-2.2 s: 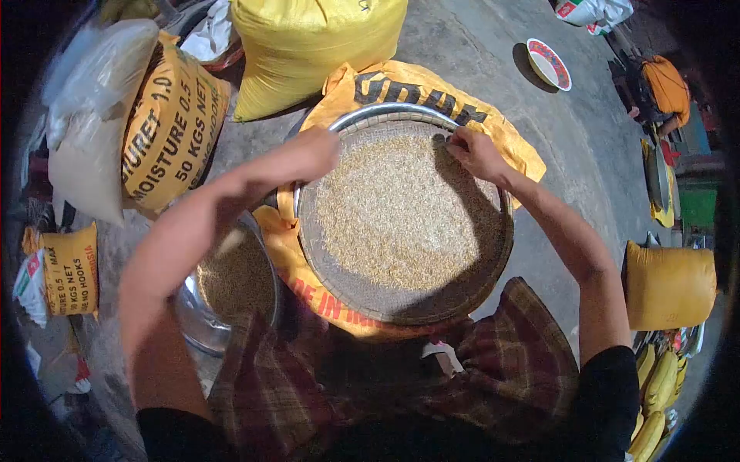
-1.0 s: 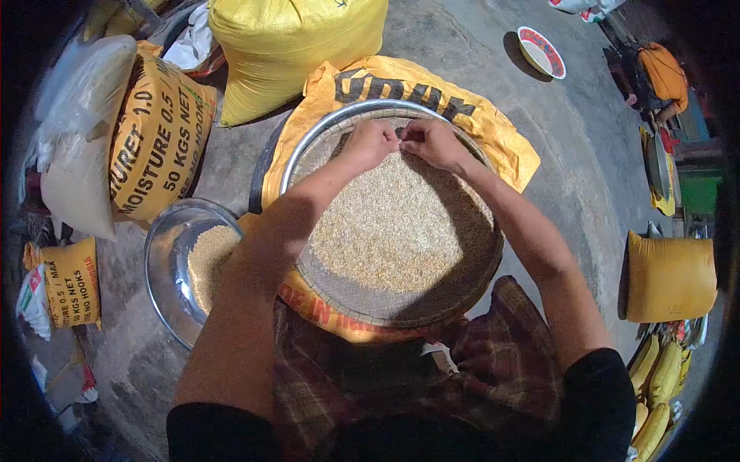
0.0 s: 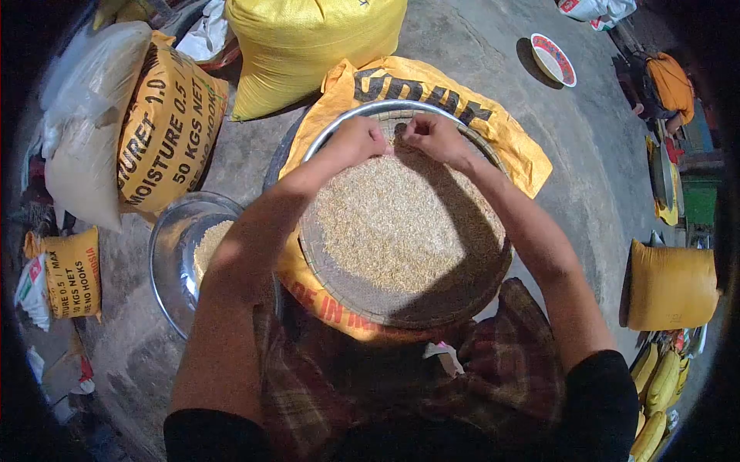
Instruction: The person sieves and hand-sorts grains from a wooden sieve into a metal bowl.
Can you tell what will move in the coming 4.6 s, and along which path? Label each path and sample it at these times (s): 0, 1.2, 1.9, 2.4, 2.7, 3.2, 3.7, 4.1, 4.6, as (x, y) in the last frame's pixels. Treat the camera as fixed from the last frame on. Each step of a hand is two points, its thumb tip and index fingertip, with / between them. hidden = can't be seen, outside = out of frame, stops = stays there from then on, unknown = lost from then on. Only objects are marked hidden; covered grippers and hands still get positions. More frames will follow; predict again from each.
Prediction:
left hand: (387, 149)/(377, 147) (334, 174)/(330, 173) (350, 167)/(345, 162) (336, 179)/(332, 174) (344, 183)/(333, 181) (347, 164)/(338, 163) (351, 170)/(347, 173) (349, 183)/(344, 180) (350, 161)/(344, 162)
right hand: (407, 138)/(410, 137) (357, 159)/(356, 152) (365, 155)/(367, 146) (363, 150)/(364, 147) (357, 156)/(361, 151) (373, 147)/(378, 143) (364, 164)/(362, 158) (378, 142)/(380, 138) (381, 141)/(382, 141)

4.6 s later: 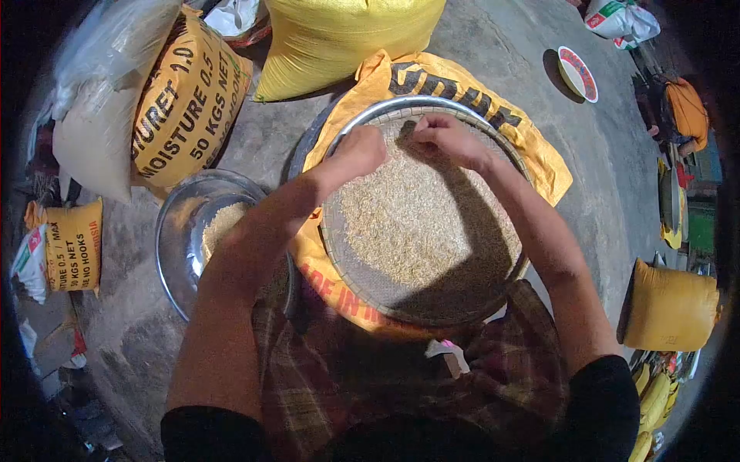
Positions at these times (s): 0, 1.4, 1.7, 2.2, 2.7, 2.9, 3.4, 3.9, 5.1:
left hand: (378, 152)/(372, 153) (417, 133)/(398, 140) (403, 147)/(387, 143) (380, 147)/(372, 141) (362, 149)/(358, 149) (383, 158)/(380, 159) (409, 147)/(406, 145) (409, 145)/(400, 143) (365, 208)/(353, 202)
right hand: (414, 136)/(415, 135) (434, 138)/(441, 137) (415, 144)/(416, 136) (441, 135)/(444, 131) (451, 129)/(450, 134) (450, 130)/(448, 135) (445, 133)/(441, 133) (434, 142)/(436, 138) (418, 223)/(418, 222)

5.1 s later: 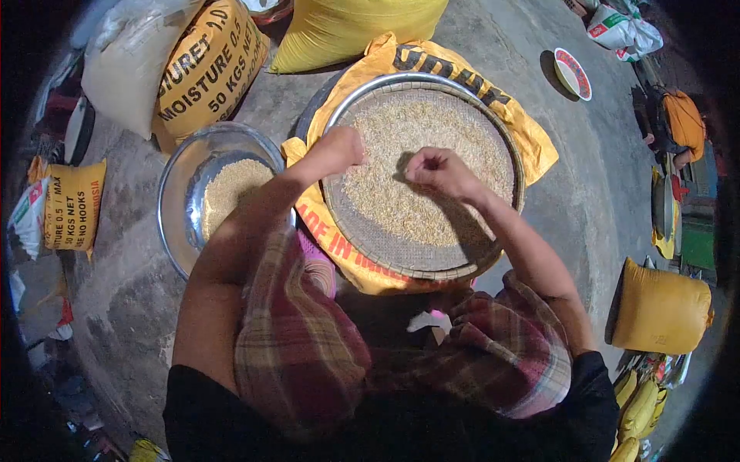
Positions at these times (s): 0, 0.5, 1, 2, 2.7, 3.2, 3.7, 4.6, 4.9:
left hand: (364, 162)/(353, 155) (359, 201)/(355, 191) (364, 203)/(360, 194) (388, 213)/(386, 208) (410, 224)/(410, 217) (421, 232)/(418, 225) (421, 204)/(434, 215) (248, 168)/(248, 166) (336, 203)/(346, 192)
right hand: (411, 175)/(412, 174) (390, 209)/(385, 201) (406, 216)/(406, 210) (414, 227)/(415, 222) (433, 231)/(436, 225) (441, 232)/(440, 226) (435, 235)/(424, 221) (498, 225)/(499, 211) (496, 218)/(498, 211)

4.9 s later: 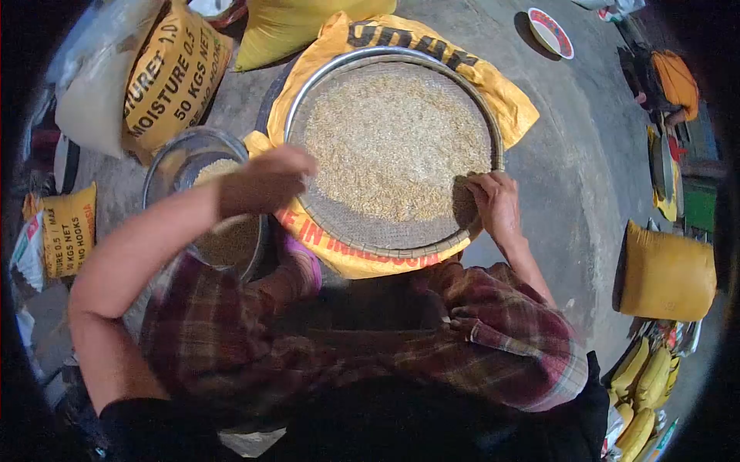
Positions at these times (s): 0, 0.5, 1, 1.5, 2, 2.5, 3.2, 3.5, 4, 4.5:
left hand: (297, 189)/(305, 177) (433, 221)/(433, 214) (432, 203)/(435, 196) (415, 199)/(412, 195) (434, 208)/(433, 202) (436, 207)/(435, 201) (445, 203)/(444, 199) (450, 199)/(449, 193) (457, 172)/(454, 170) (467, 124)/(458, 117)
right hand: (473, 186)/(475, 177) (481, 188)/(488, 186) (485, 170)/(492, 168) (473, 181)/(474, 172) (466, 187)/(467, 187) (472, 188)/(474, 187) (482, 187)/(486, 186) (468, 193)/(468, 185) (484, 165)/(485, 162) (488, 152)/(487, 154)

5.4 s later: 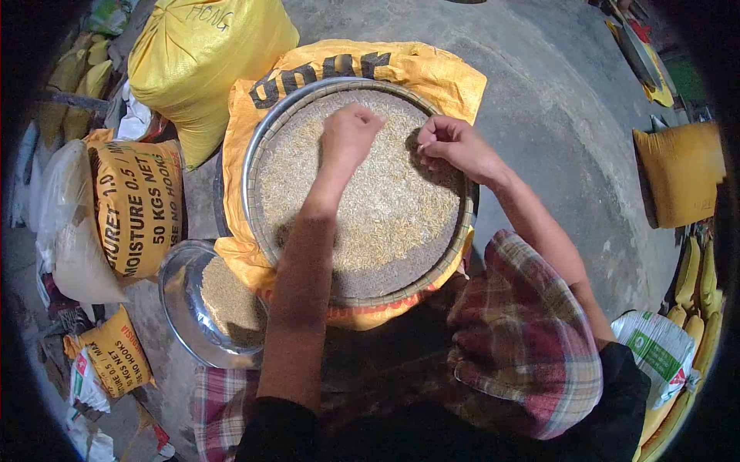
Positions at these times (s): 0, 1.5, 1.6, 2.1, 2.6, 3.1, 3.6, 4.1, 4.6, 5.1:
left hand: (379, 118)/(369, 122) (325, 124)/(319, 127) (332, 126)/(324, 128) (308, 125)/(305, 127) (319, 118)/(311, 124) (361, 120)/(360, 115) (361, 114)/(363, 110) (384, 115)/(377, 116) (398, 120)/(388, 118) (410, 187)/(406, 181)
right hand: (422, 147)/(426, 145) (406, 121)/(404, 121) (407, 122)/(406, 122) (385, 118)/(387, 115) (389, 125)/(391, 121) (402, 138)/(403, 133) (393, 136)/(396, 130) (400, 139)/(400, 133) (421, 141)/(428, 141) (428, 150)/(429, 147)

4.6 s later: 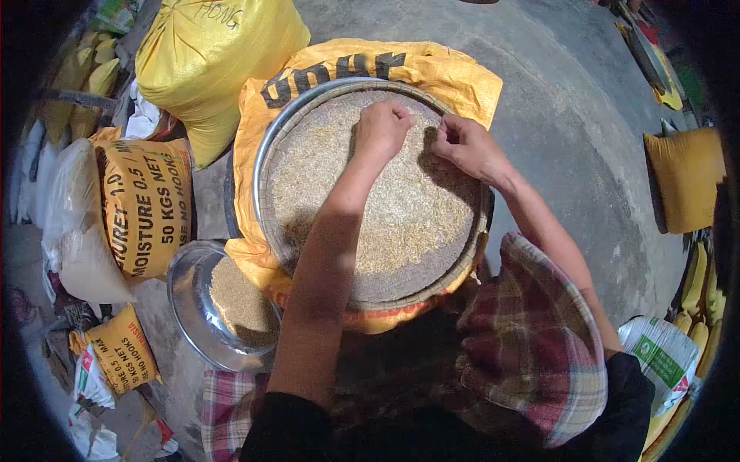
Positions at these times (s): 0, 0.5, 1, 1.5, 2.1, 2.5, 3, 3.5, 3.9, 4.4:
round woven sieve with grains: (373, 195) (373, 195) (373, 195) (373, 195) (373, 195) (373, 195) (373, 195) (373, 195) (357, 197) (363, 217)
left hand: (413, 122)/(403, 120) (426, 191)/(422, 185) (429, 215)/(415, 215) (408, 256)/(396, 258) (386, 216)/(398, 212) (235, 294)/(239, 295) (246, 279)/(244, 274) (304, 239)/(302, 226) (285, 253)/(280, 241) (276, 287)/(290, 274)
right hand: (437, 144)/(444, 144) (444, 153)/(445, 151) (452, 197)/(450, 187) (448, 231)/(447, 220) (385, 262)/(367, 260) (453, 171)/(455, 164) (432, 136)/(435, 115) (401, 149)/(404, 127) (393, 159)/(395, 137) (441, 159)/(430, 155)

